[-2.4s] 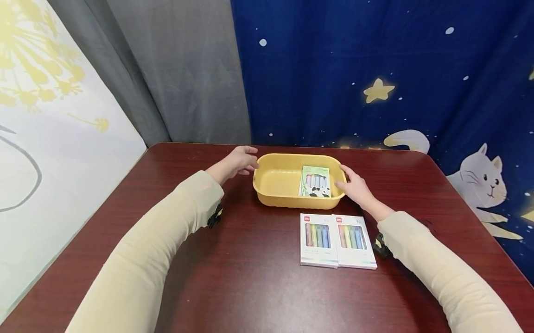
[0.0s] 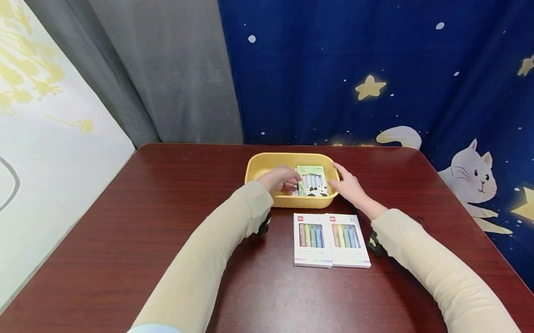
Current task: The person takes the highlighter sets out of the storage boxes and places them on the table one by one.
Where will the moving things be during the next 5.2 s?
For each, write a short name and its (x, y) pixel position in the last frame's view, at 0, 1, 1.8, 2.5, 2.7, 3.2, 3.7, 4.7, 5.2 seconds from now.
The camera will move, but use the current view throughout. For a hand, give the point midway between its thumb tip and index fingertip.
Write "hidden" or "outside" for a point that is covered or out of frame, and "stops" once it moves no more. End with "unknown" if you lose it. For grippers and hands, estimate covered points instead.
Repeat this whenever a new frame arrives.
green panda highlighter box: (311, 181) (314, 180) (314, 180) (312, 176) (310, 173) (304, 169) (295, 163) (281, 167) (276, 175)
left hand: (295, 179) (298, 182) (298, 176) (295, 170) (293, 167) (286, 162) (277, 156) (263, 159) (257, 167)

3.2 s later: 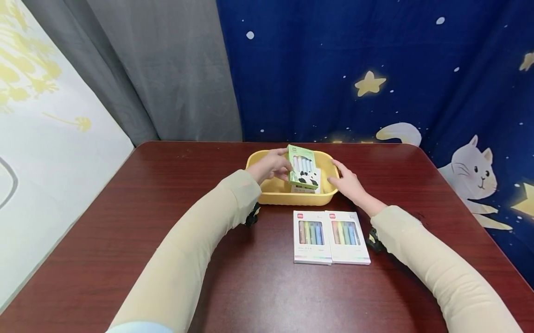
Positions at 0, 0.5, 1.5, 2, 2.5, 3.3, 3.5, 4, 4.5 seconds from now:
green panda highlighter box: (303, 166) (294, 161) (280, 165) (275, 173) (268, 182) (261, 204) (260, 211) (263, 232) (270, 232)
left hand: (285, 159) (276, 154) (262, 157) (256, 165) (249, 173) (242, 194) (242, 201) (245, 220) (252, 221)

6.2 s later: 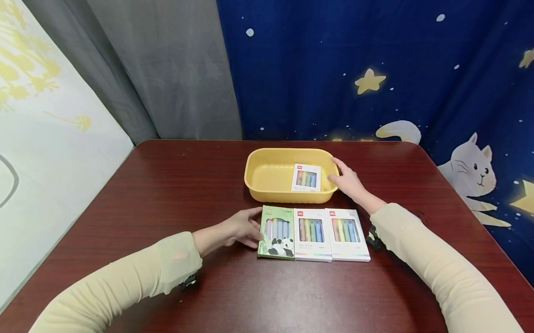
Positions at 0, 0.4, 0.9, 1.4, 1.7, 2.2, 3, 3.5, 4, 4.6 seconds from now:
left hand: (258, 224) (258, 223) (259, 223) (258, 223) (259, 222) (260, 213) (273, 174) (278, 155) (283, 157) (289, 160)

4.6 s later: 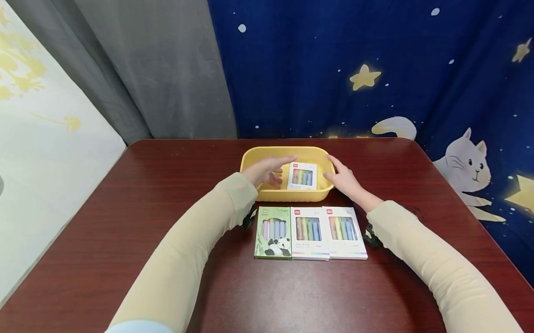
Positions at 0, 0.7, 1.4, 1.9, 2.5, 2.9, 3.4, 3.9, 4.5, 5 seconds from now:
white highlighter box: (302, 177) (306, 177) (308, 177) (308, 177) (309, 176) (309, 175) (309, 175) (309, 174) (308, 168) (301, 154)
left hand: (284, 159) (294, 160) (294, 160) (294, 161) (297, 163) (297, 169) (294, 169) (294, 166) (293, 158) (284, 144)

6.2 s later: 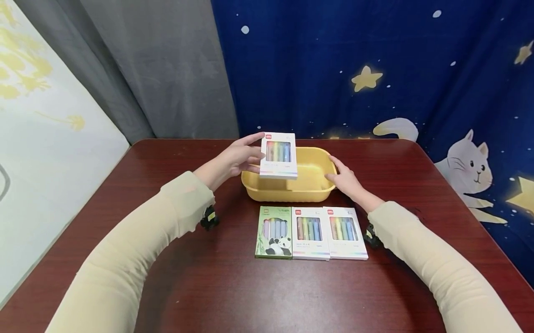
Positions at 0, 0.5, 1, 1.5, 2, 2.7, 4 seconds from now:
white highlighter box: (279, 154) (266, 162) (251, 174) (240, 186) (234, 202) (226, 218) (236, 225)
left hand: (260, 144) (246, 150) (231, 162) (221, 175) (215, 192) (209, 207) (220, 214)

